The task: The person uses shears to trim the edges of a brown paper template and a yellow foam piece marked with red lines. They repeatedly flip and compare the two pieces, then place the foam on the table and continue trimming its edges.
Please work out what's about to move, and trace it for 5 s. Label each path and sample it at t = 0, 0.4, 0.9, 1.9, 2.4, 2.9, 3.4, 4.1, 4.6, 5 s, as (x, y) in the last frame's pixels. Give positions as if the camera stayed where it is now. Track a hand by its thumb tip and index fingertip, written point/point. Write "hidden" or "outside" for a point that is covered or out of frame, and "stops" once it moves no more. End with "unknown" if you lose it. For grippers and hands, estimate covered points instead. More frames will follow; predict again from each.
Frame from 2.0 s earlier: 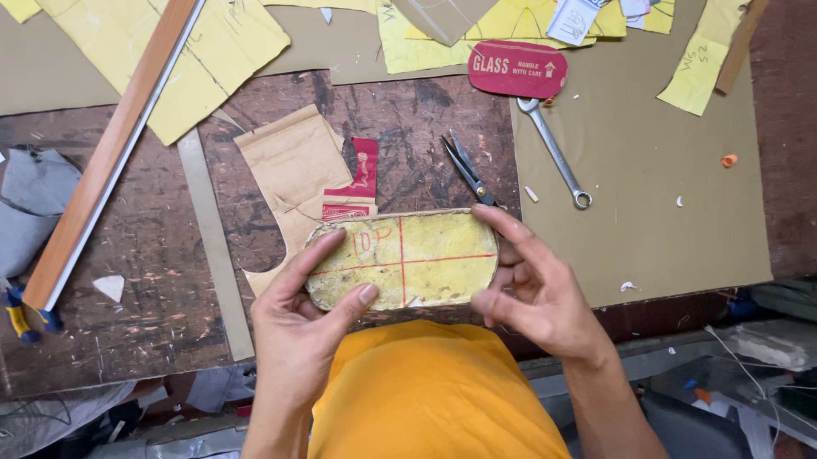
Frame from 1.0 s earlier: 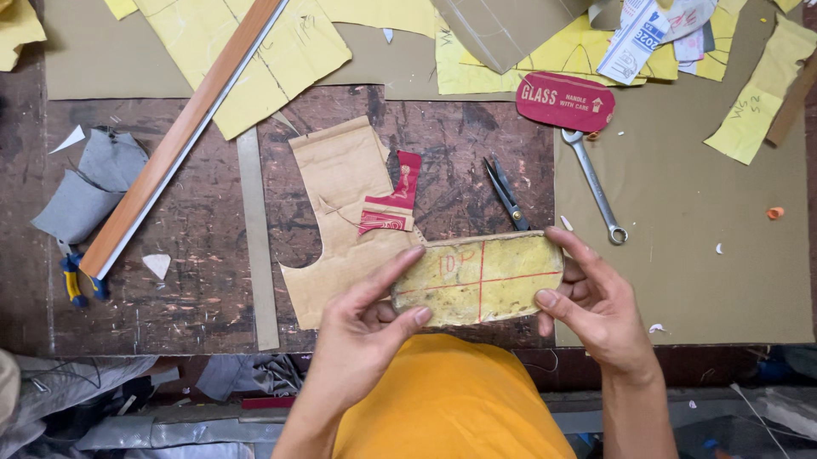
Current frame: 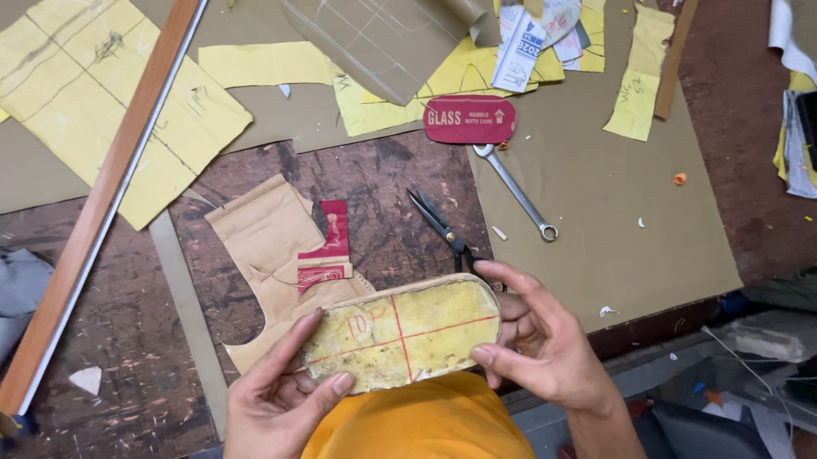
yellow oval foam piece with red lines: (402, 335) (393, 330) (385, 327) (382, 333) (383, 333) (386, 338) (373, 336) (414, 270) (416, 282) (421, 287)
small white chalk piece: (499, 233) (499, 233) (499, 233) (499, 233) (499, 233) (499, 233) (499, 233) (499, 233) (485, 284) hidden
left hand: (341, 379)/(316, 316) (340, 378)/(310, 312) (341, 373)/(312, 303) (339, 383)/(311, 310) (341, 381)/(313, 310) (340, 383)/(319, 312) (328, 360)/(316, 292) (423, 292)/(350, 256) (427, 298)/(383, 266) (432, 303)/(388, 270)
right hand: (481, 352)/(481, 267) (472, 344)/(464, 265) (461, 335)/(450, 265) (462, 332)/(456, 262) (462, 335)/(444, 285) (452, 328)/(438, 286) (429, 346)/(425, 335) (505, 257)/(510, 238) (494, 283)/(488, 278) (486, 271)/(477, 268)

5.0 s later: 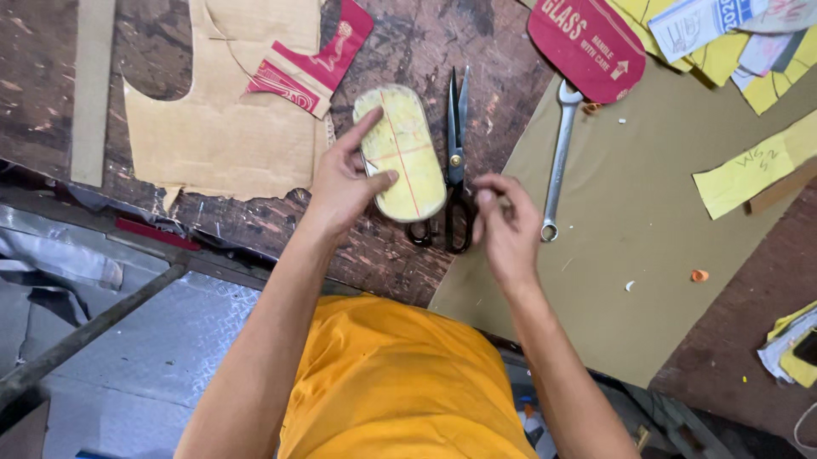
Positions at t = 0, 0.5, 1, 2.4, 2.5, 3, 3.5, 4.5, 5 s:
yellow oval foam piece with red lines: (400, 153) (405, 123) (402, 113) (401, 87) stops
small white chalk piece: hidden hidden hidden (399, 39) (398, 45) (400, 57) (399, 57) (428, 116) (427, 107)
left hand: (397, 179)/(380, 106) (401, 150)/(398, 78) (391, 104)/(376, 48) (390, 86)/(385, 48) (390, 88)/(386, 49) (392, 92)/(387, 55) (393, 96)/(388, 58) (388, 80)/(394, 51) (392, 162)/(403, 117)
right hand: (475, 193)/(470, 182) (430, 170)/(439, 142) (430, 165)/(436, 137) (409, 45)/(398, 26) (412, 50)/(397, 30) (423, 62)/(399, 44) (422, 59)/(399, 40) (418, 139)/(414, 117) (416, 135)/(413, 112)

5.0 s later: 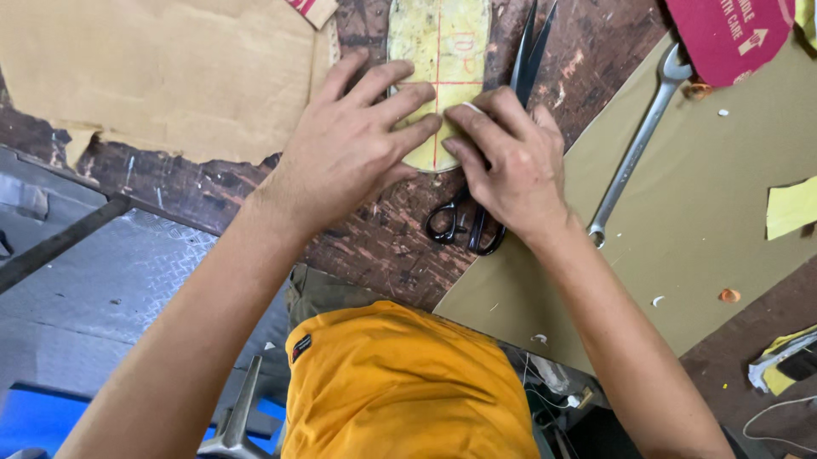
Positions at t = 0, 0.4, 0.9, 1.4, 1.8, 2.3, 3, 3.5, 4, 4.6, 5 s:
yellow oval foam piece with red lines: (437, 79) (440, 81) (449, 79) (449, 79) (449, 79) (446, 89) (446, 95) (445, 99) (436, 100) (440, 121) (448, 124)
small white chalk piece: (472, 107) (480, 107) (503, 154) (457, 183) (492, 180) hidden hidden hidden hidden hidden hidden
left hand: (409, 175)/(435, 116) (410, 176)/(435, 120) (419, 173)/(434, 122) (420, 172)/(438, 124) (419, 178)/(442, 121) (416, 188)/(441, 133) (420, 178)/(433, 161) (418, 185)/(435, 165) (406, 189)/(430, 166) (396, 178)/(430, 164) (398, 180)/(427, 159)
right hand: (448, 143)/(453, 112) (471, 129)/(460, 112) (498, 164)/(493, 143) (466, 191)/(470, 183) (500, 191)/(500, 182) (465, 186)/(474, 160) (456, 183)/(461, 159) (457, 181)/(459, 166) (474, 173)/(465, 155) (471, 184)/(468, 159) (468, 184)/(471, 158)

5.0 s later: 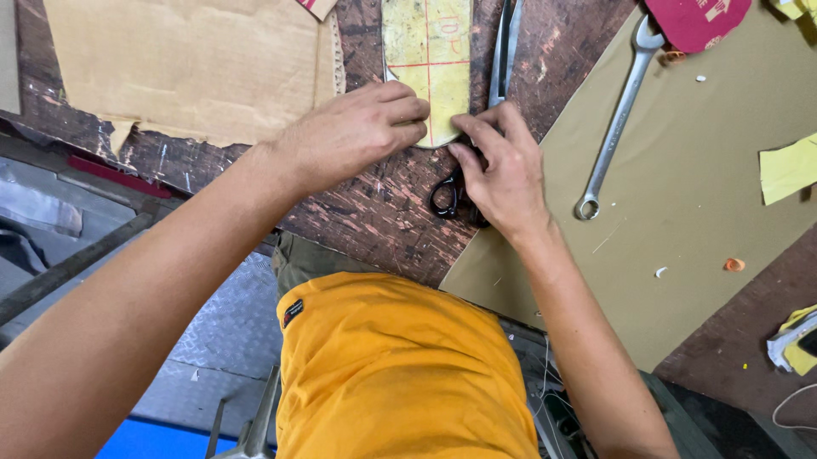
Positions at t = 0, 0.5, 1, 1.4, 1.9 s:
yellow oval foam piece with red lines: (428, 62) (434, 103) stops
left hand: (391, 145)/(418, 124) (386, 137)/(412, 120) (403, 131)/(432, 120) stops
right hand: (458, 147)/(459, 119) (452, 155)/(451, 140) stops

